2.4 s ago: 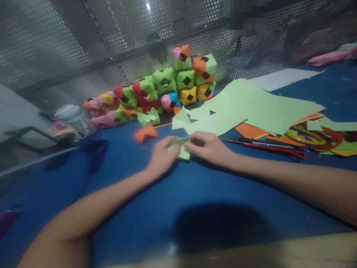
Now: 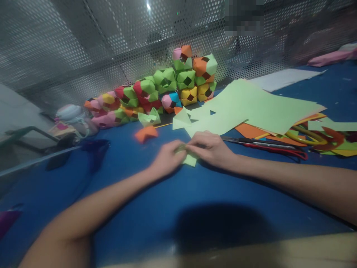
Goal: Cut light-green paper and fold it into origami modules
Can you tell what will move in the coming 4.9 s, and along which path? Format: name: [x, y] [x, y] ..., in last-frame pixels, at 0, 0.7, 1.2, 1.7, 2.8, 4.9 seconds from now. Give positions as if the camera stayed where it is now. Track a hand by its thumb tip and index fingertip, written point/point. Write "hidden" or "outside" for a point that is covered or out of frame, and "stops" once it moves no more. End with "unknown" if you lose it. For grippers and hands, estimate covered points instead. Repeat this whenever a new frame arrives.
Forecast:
light-green folded paper module: [189, 156] [184, 149] [186, 149] [185, 150] [182, 148] hidden
left hand: [184, 152]/[185, 155] [179, 148]/[179, 147] [185, 147]/[184, 144] [181, 147]/[179, 148] [181, 146]/[175, 147] unknown
right hand: [187, 146]/[189, 151] [190, 144]/[194, 148] stops

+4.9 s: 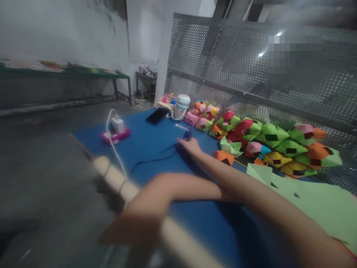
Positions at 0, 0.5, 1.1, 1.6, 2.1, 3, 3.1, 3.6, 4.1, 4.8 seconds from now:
light-green folded paper module: hidden hidden [267, 177] [269, 207] [279, 217] [260, 194] [260, 194] [261, 198] stops
blue hot glue gun: hidden [204, 139] [309, 198] [333, 219] [322, 219] [312, 232] [309, 231] [296, 226] [297, 227] [301, 229]

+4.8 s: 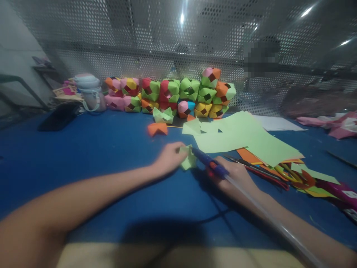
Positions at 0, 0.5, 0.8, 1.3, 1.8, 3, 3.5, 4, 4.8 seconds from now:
light-green folded paper module: [188, 157] [187, 157] [187, 156] [188, 157] [187, 157] [188, 157] [187, 155] [189, 159] [200, 173]
blue hot glue gun: [212, 165] [212, 164] [213, 163] [211, 163] [213, 162] [217, 160] [214, 146] [210, 145] [202, 144]
left hand: [187, 153]/[188, 155] [186, 153]/[187, 155] [186, 153]/[187, 155] [186, 153]/[188, 156] [186, 154]/[188, 156] [186, 153]/[187, 156] [187, 153]/[186, 152] [191, 157]/[189, 156] [197, 163]/[197, 166]
right hand: [209, 170]/[212, 172] [210, 168]/[215, 173] [210, 167]/[216, 172] [208, 168]/[214, 173] [209, 166]/[214, 171] [210, 167]/[213, 169] [205, 149]/[204, 156] unknown

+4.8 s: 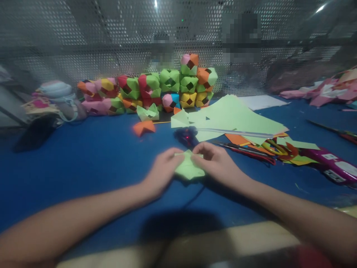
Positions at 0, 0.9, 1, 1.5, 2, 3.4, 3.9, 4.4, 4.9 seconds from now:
light-green folded paper module: [189, 166] [190, 171] [190, 171] [189, 168] [190, 169] [186, 161] [179, 153] [171, 147] [173, 149]
blue hot glue gun: [187, 136] [187, 136] [187, 136] [187, 136] [187, 136] [187, 136] [189, 136] [203, 143] [198, 149]
left hand: [185, 157]/[186, 159] [187, 158]/[188, 163] [187, 158]/[188, 163] [185, 156]/[186, 160] [186, 159]/[185, 162] [186, 153]/[185, 154] [179, 148]/[178, 147] [170, 143]/[171, 143] [171, 144]/[172, 145]
right hand: [192, 157]/[193, 158] [194, 159]/[195, 159] [194, 158]/[195, 154] [194, 153]/[193, 153] [192, 158]/[189, 160] [200, 150]/[201, 158] [192, 147]/[192, 146] [199, 150]/[198, 153] [195, 156]/[196, 157]

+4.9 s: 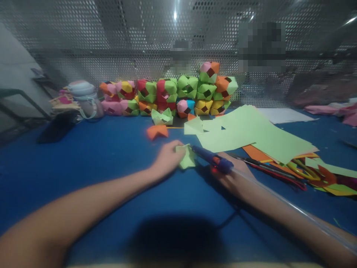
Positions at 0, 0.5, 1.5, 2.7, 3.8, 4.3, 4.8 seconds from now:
light-green folded paper module: [186, 156] [186, 157] [186, 157] [187, 157] [187, 157] [185, 153] [194, 165]
blue hot glue gun: [215, 160] [215, 161] [213, 160] [218, 157] [215, 157] [220, 148] [217, 149]
left hand: [185, 151]/[186, 152] [184, 151]/[187, 152] [184, 152]/[187, 153] [184, 152]/[187, 153] [184, 152]/[186, 153] [184, 150]/[184, 149] [197, 160]/[192, 159]
right hand: [211, 168]/[212, 169] [213, 166]/[216, 170] [213, 167]/[218, 170] [213, 166]/[218, 167] [214, 165]/[217, 166] [216, 157]/[208, 157] unknown

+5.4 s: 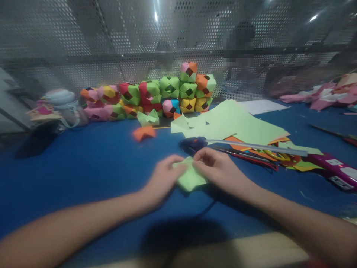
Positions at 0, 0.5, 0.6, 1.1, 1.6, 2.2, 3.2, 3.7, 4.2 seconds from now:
light-green folded paper module: [190, 174] [190, 174] [190, 175] [190, 179] [189, 172] [186, 167] [185, 168] [178, 157] [172, 154]
blue hot glue gun: [194, 144] [194, 144] [194, 144] [194, 144] [194, 144] [194, 144] [194, 144] [195, 146] [201, 153]
left hand: [188, 165]/[187, 166] [187, 164]/[186, 167] [187, 164]/[186, 168] [189, 166]/[187, 170] [185, 166]/[184, 166] [183, 167]/[178, 163] [185, 162]/[187, 163] [178, 157]/[179, 156] [173, 154]/[175, 150]
right hand: [194, 163]/[195, 166] [196, 166]/[193, 169] [198, 166]/[193, 171] [193, 167]/[193, 172] [192, 165]/[191, 166] [194, 163]/[197, 170] [196, 161]/[202, 171] [196, 154]/[196, 154] [197, 161]/[199, 162]

